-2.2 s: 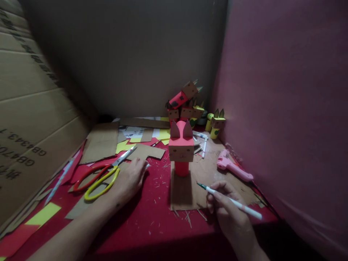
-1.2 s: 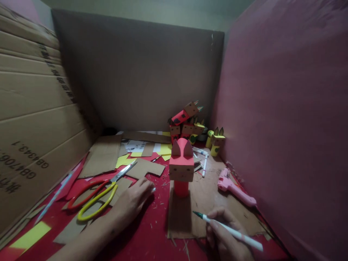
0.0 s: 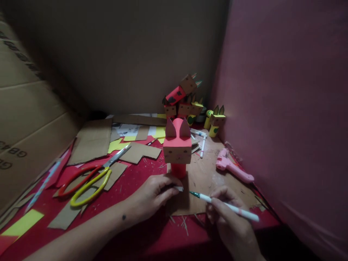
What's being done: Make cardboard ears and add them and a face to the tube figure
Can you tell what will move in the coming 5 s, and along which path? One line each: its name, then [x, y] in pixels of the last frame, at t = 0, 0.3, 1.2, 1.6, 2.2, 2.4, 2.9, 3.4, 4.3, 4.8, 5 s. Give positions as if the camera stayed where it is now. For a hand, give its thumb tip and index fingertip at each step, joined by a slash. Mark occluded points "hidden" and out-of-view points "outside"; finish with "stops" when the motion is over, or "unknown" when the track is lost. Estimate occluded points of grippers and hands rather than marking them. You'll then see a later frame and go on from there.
white marker with green tip: [225, 206] [222, 205] [221, 206] [220, 206] [217, 209] [217, 209] [217, 207] [216, 210] [149, 159] [138, 145] [138, 143]
small white cap of green marker: [179, 189] [181, 191] [182, 192] [181, 192] [184, 198] [184, 199] [184, 200] [184, 206] hidden hidden hidden
left hand: [178, 189]/[183, 189] [179, 190]/[183, 193] [181, 191]/[184, 195] [180, 191]/[184, 195] [183, 197]/[185, 202] [182, 200]/[185, 206] [183, 200]/[186, 206] [182, 207]/[186, 213] [151, 171]/[157, 176] [150, 149]/[143, 154] [149, 149]/[142, 155]
right hand: [210, 196]/[213, 200] [206, 198]/[210, 201] [205, 197]/[210, 200] [204, 200]/[208, 201] [200, 205]/[201, 206] [200, 207]/[201, 209] [201, 204]/[204, 207] [200, 208]/[202, 213] [209, 161]/[210, 163] [193, 123]/[195, 121] [192, 129]/[193, 125]

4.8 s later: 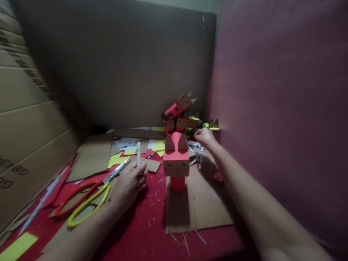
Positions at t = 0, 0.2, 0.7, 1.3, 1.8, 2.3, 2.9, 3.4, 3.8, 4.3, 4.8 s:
white marker with green tip: [139, 159] [139, 158] [141, 158] [140, 159] [141, 160] [136, 160] [155, 192] [168, 229] [122, 205] [146, 166] [149, 171]
white marker with purple band: hidden hidden hidden hidden hidden [199, 131] [207, 219] [205, 241] [204, 227] [203, 214] [197, 219]
small white cap of purple marker: hidden hidden hidden hidden hidden [193, 126] [170, 217] [166, 240] [135, 211] hidden hidden
left hand: [150, 163]/[143, 169] [150, 163]/[142, 169] [151, 164]/[146, 169] [151, 164]/[148, 167] [153, 163]/[149, 169] [149, 162]/[148, 163] [174, 214]/[174, 212] [169, 240]/outside [140, 209]/[126, 236] [158, 172]/[161, 176] [161, 174]/[162, 179]
right hand: [191, 136]/[193, 134] [189, 142]/[191, 138] [189, 145]/[190, 140] [194, 137]/[196, 134] [191, 144]/[193, 141] [197, 134]/[200, 130] [213, 216]/[209, 215] [195, 225]/[192, 253] unknown

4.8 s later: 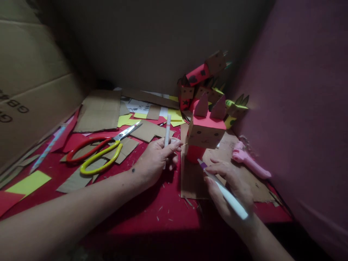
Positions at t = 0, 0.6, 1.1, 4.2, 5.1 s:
white marker with green tip: [167, 135] [168, 141] [172, 145] outside outside
white marker with purple band: [224, 191] [226, 195] [221, 192] [30, 193] [29, 195]
left hand: [181, 140]/[180, 146] [182, 145]/[179, 155] [188, 149]/[188, 150] outside outside/[1, 215]
right hand: [210, 178]/[208, 173] [213, 181]/[210, 177] [209, 178]/[206, 175] outside/[4, 211] outside/[10, 209]

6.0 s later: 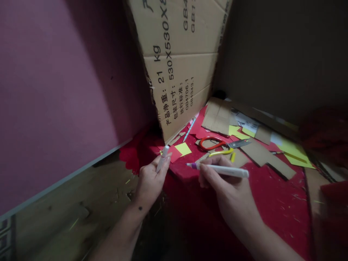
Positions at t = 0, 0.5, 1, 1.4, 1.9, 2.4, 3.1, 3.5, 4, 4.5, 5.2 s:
white marker with green tip: [162, 159] [153, 164] [217, 194] [260, 214] [285, 231] [306, 246] [264, 204] [333, 245] hidden hidden hidden
white marker with purple band: [219, 170] [286, 220] outside outside outside outside outside hidden hidden hidden hidden
small white cap of purple marker: hidden [162, 172] [220, 217] [267, 247] outside outside hidden hidden hidden hidden hidden
left hand: [168, 159]/[168, 155] [173, 176]/[172, 175] [232, 239]/[225, 217] [286, 259]/[269, 248] outside outside [297, 235]/[260, 205] outside/[309, 234] unknown
right hand: [201, 164]/[203, 170] [259, 205]/[256, 210] unknown

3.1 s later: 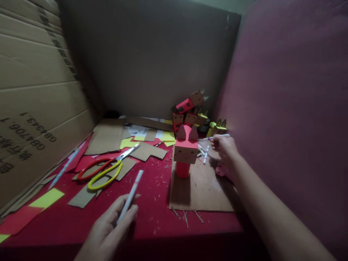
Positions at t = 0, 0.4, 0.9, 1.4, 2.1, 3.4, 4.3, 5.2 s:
white marker with green tip: [129, 199] [158, 194] [207, 201] [234, 216] [232, 187] [213, 155] [203, 167] [197, 173]
small white cap of green marker: hidden hidden [188, 208] [203, 212] hidden hidden [139, 166] [139, 166]
red tube figure with cardboard face and ears: [185, 151] [185, 151] [185, 151] [185, 151] [185, 151] [191, 142] [172, 136] [173, 139]
left hand: [139, 206]/[139, 198] [151, 202]/[155, 196] [201, 214]/[197, 203] [206, 216]/[199, 232] [148, 163]/[152, 164] [187, 166]/[192, 148] [181, 157]/[180, 141] [179, 164]/[177, 145]
right hand: [214, 130]/[214, 130] [214, 143]/[214, 142] [209, 188]/[200, 195] [216, 199]/[211, 225] [210, 175]/[212, 172] [197, 149]/[198, 144] [185, 152]/[183, 149] [181, 157]/[181, 155]

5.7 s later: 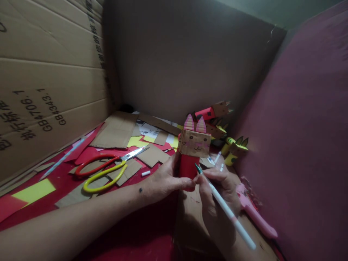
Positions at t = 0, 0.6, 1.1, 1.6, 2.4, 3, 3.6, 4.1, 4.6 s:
white marker with green tip: [225, 206] [223, 206] [220, 209] [207, 214] [204, 199] [208, 221] [208, 220] [212, 208] [211, 208]
red tube figure with cardboard face and ears: [194, 151] [194, 151] [193, 148] [192, 146] [190, 145] [188, 144] [188, 142] [188, 142] [191, 146]
right hand: [201, 178]/[205, 177] [201, 180]/[204, 177] [201, 181]/[203, 176] [192, 187]/[191, 182] [196, 186]/[189, 181] [193, 194]/[193, 184] [194, 195]/[193, 188] [199, 186]/[198, 180] [197, 185]/[201, 178]

